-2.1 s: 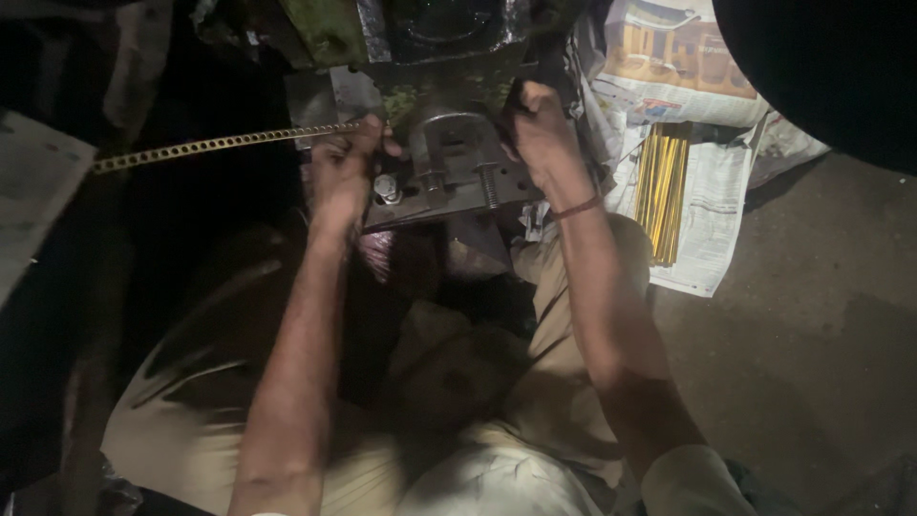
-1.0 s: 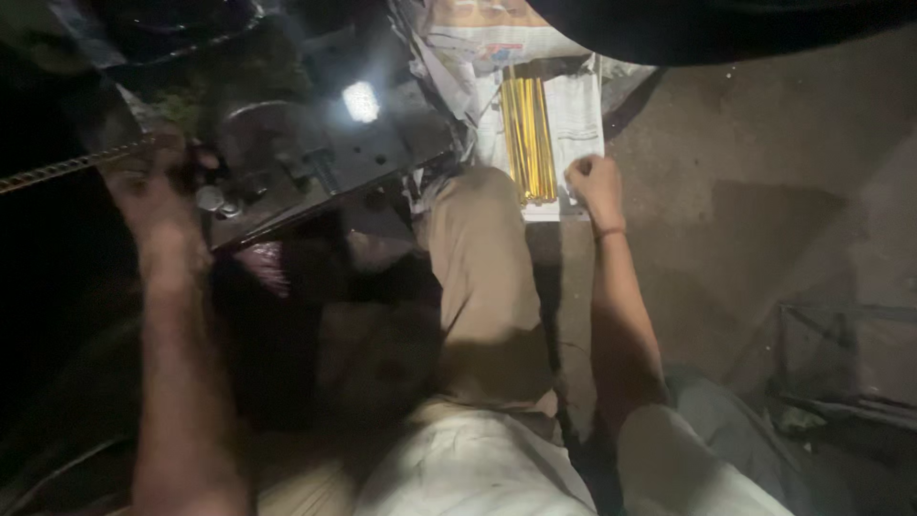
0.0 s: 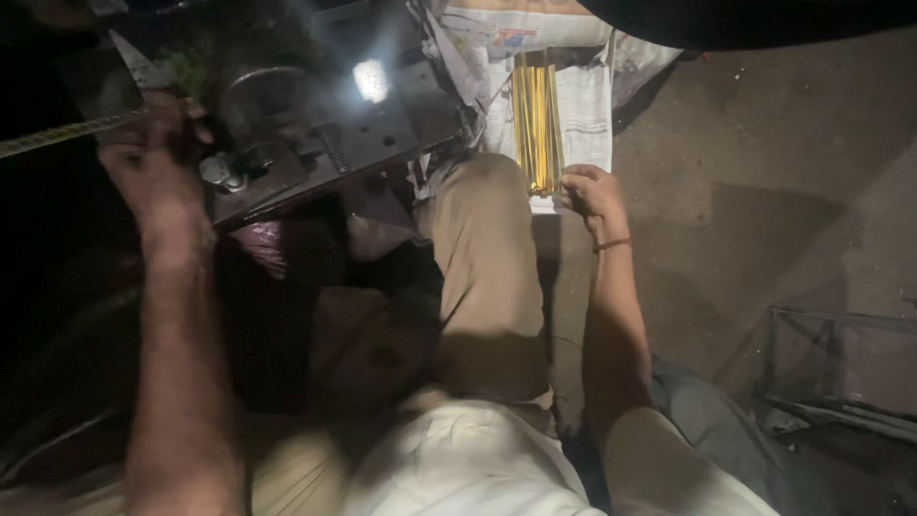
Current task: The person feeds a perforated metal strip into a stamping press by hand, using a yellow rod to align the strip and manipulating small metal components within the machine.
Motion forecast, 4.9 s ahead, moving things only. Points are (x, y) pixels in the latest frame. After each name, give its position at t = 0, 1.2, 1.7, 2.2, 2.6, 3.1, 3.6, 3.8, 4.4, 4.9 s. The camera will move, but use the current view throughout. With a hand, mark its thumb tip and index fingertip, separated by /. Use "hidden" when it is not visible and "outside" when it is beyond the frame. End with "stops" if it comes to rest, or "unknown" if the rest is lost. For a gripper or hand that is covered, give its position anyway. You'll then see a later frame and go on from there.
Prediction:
perforated brass strip: (60, 135) (42, 162) (56, 166) (44, 170) (53, 167) (30, 172) outside (136, 186) hidden hidden
flat yellow brass strip: (555, 129) (515, 64) (518, 91) (506, 92) (502, 92) (499, 91) (514, 101) (498, 119) (449, 176) (490, 182)
left hand: (159, 110)/(138, 112) (175, 119)/(203, 128) (177, 126)/(206, 132) (176, 127)/(211, 142) (165, 126)/(198, 139) (165, 128)/(199, 136) (73, 158)/(118, 172) (250, 180)/(264, 179) (44, 416)/(1, 352) (271, 357)/(277, 360)
right hand: (565, 178)/(565, 173) (487, 69)/(488, 57) (491, 86)/(483, 83) (487, 86)/(479, 84) (484, 86)/(476, 84) (485, 84)/(478, 81) (496, 99)/(488, 96) (535, 152)/(529, 145) (412, 204)/(413, 189) (430, 209)/(422, 194)

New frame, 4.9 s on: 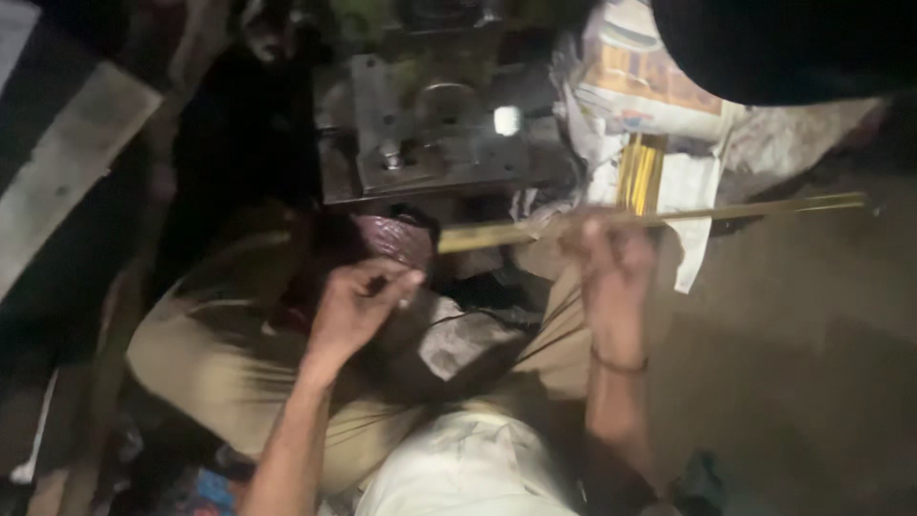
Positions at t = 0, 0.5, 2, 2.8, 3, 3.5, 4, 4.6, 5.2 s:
flat yellow brass strip: (652, 219) (653, 182) (589, 111) (596, 117) (598, 112) (600, 114) (601, 114) (596, 113) (603, 118)
left hand: (415, 278)/(413, 285) (439, 290)/(437, 299) (444, 320)/(446, 318) (452, 316)/(448, 321) (452, 316)/(449, 313) (457, 317)/(456, 312) stops
right hand: (592, 220)/(587, 209) (614, 155)/(603, 148) (601, 106)/(601, 95) (598, 105)/(590, 106) (601, 102)/(579, 108) (607, 106)/(600, 108) (617, 100)/(590, 110) (609, 104)/(593, 108) (619, 103)/(602, 111)

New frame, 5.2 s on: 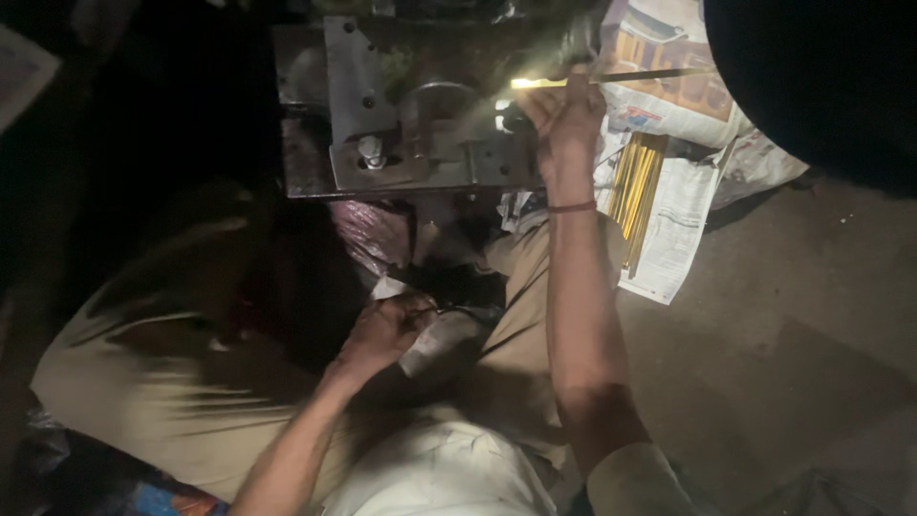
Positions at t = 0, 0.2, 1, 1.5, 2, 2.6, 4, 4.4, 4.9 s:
flat yellow brass strip: (565, 82) (564, 78) (592, 75) (602, 72) (599, 72) (583, 76) (593, 75) (585, 74) (583, 73)
left hand: (429, 317)/(433, 309) (428, 318)/(431, 313) (438, 323)/(439, 306) (455, 324)/(452, 320) (453, 328)/(451, 319) (454, 326)/(452, 318) (406, 92)/(404, 95) stops
right hand: (581, 64)/(562, 73) (576, 67)/(551, 76) (602, 59)/(577, 67) (620, 55)/(592, 60) (618, 52)/(593, 53) (592, 72)/(566, 65) (610, 56)/(582, 63) (627, 64)/(601, 67) (623, 50)/(595, 55)

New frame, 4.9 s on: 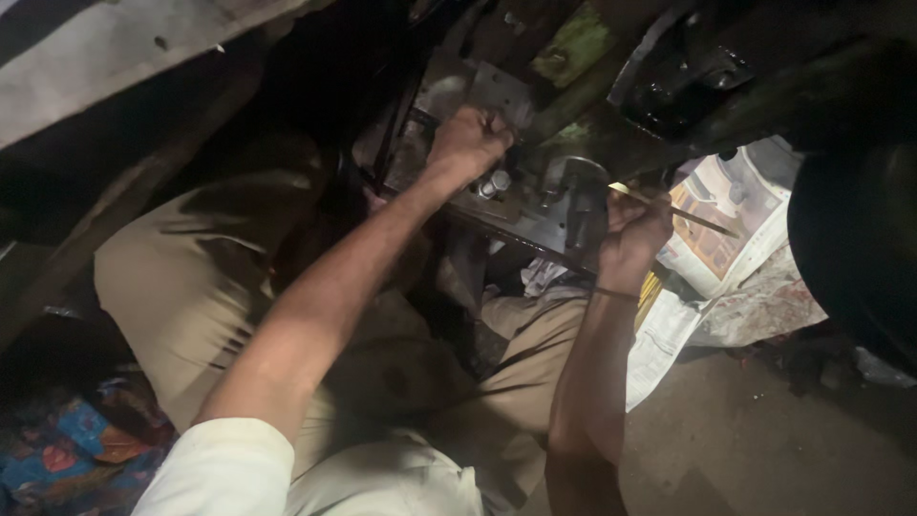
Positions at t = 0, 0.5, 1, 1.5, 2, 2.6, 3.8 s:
right hand: (669, 193)/(647, 185) (658, 196)/(643, 185) (661, 197)/(641, 190) (670, 201)/(648, 191) (666, 200)/(646, 194) (658, 199)/(641, 194) (658, 202)/(633, 198)

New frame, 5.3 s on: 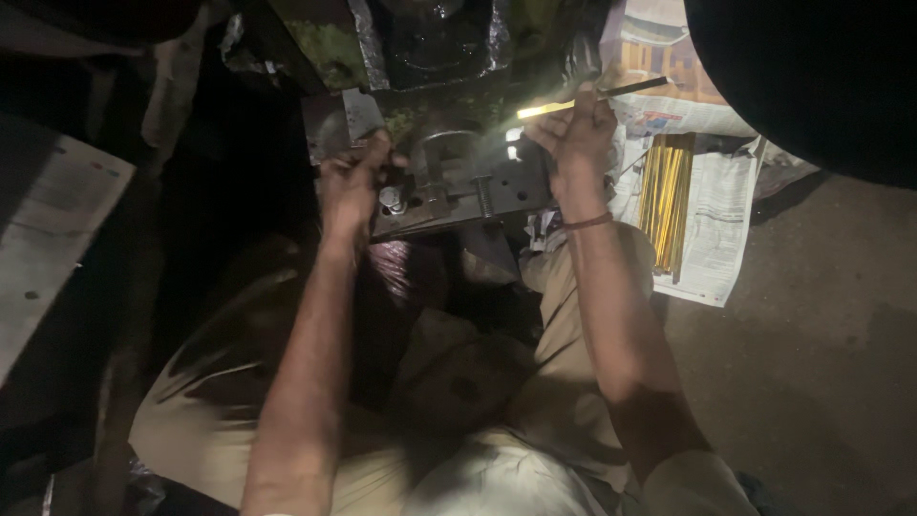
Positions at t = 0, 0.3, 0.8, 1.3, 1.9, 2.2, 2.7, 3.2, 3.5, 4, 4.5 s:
left hand: (385, 137)/(390, 155) (385, 136)/(380, 158) (377, 138)/(391, 154) (372, 136)/(367, 150) (386, 140)/(394, 164) (380, 132)/(395, 151) (376, 135)/(393, 153) (383, 133)/(395, 156) (383, 135)/(397, 161) (380, 135)/(395, 152) (368, 135)/(371, 153)

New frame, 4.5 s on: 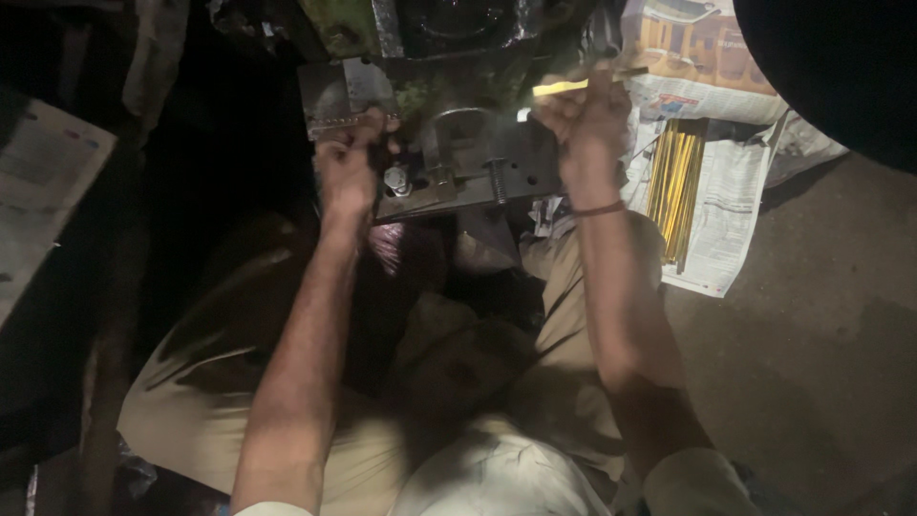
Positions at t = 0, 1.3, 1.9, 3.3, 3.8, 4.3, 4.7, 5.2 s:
left hand: (377, 112)/(379, 131) (383, 113)/(400, 138) (393, 112)/(406, 142) (386, 114)/(396, 130) (392, 110)/(406, 137) stops

